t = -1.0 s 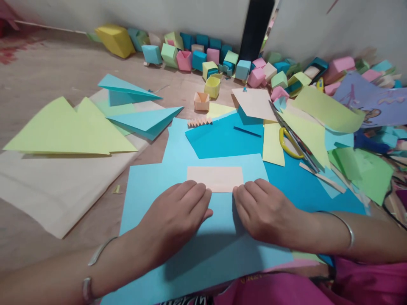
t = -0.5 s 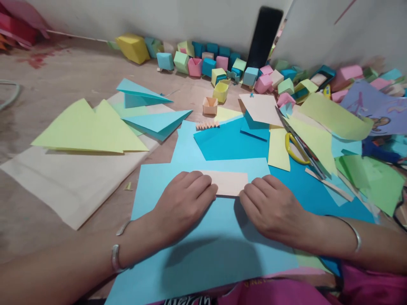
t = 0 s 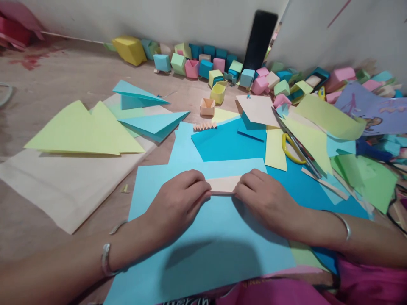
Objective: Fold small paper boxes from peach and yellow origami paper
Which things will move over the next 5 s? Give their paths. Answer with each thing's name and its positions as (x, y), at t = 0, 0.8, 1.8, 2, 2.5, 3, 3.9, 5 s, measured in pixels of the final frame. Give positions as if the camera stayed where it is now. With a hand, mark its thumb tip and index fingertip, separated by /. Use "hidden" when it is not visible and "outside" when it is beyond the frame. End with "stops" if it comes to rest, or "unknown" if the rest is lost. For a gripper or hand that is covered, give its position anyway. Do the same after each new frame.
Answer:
left hand: (208, 192)/(209, 193) (207, 190)/(212, 185) (207, 188)/(215, 191) (205, 188)/(212, 190) (203, 186)/(210, 193) (206, 189)/(214, 192) (207, 188)/(214, 192) (206, 202)/(213, 203)
right hand: (242, 190)/(242, 198) (238, 187)/(241, 193) (241, 187)/(239, 194) (241, 186)/(238, 193) (239, 185)/(240, 191) (237, 184)/(239, 192) (231, 200)/(228, 191) (251, 216)/(240, 201)

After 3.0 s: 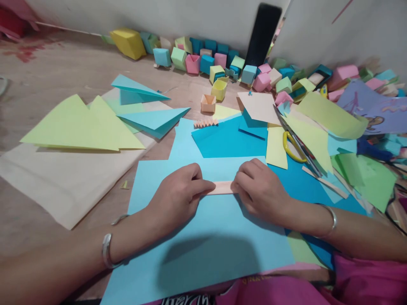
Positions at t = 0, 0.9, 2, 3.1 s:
left hand: (206, 186)/(214, 189) (207, 185)/(214, 190) (206, 199)/(213, 200) (204, 197)/(203, 200)
right hand: (238, 182)/(240, 190) (231, 198)/(228, 188) (251, 213)/(240, 199) (260, 210)/(256, 212)

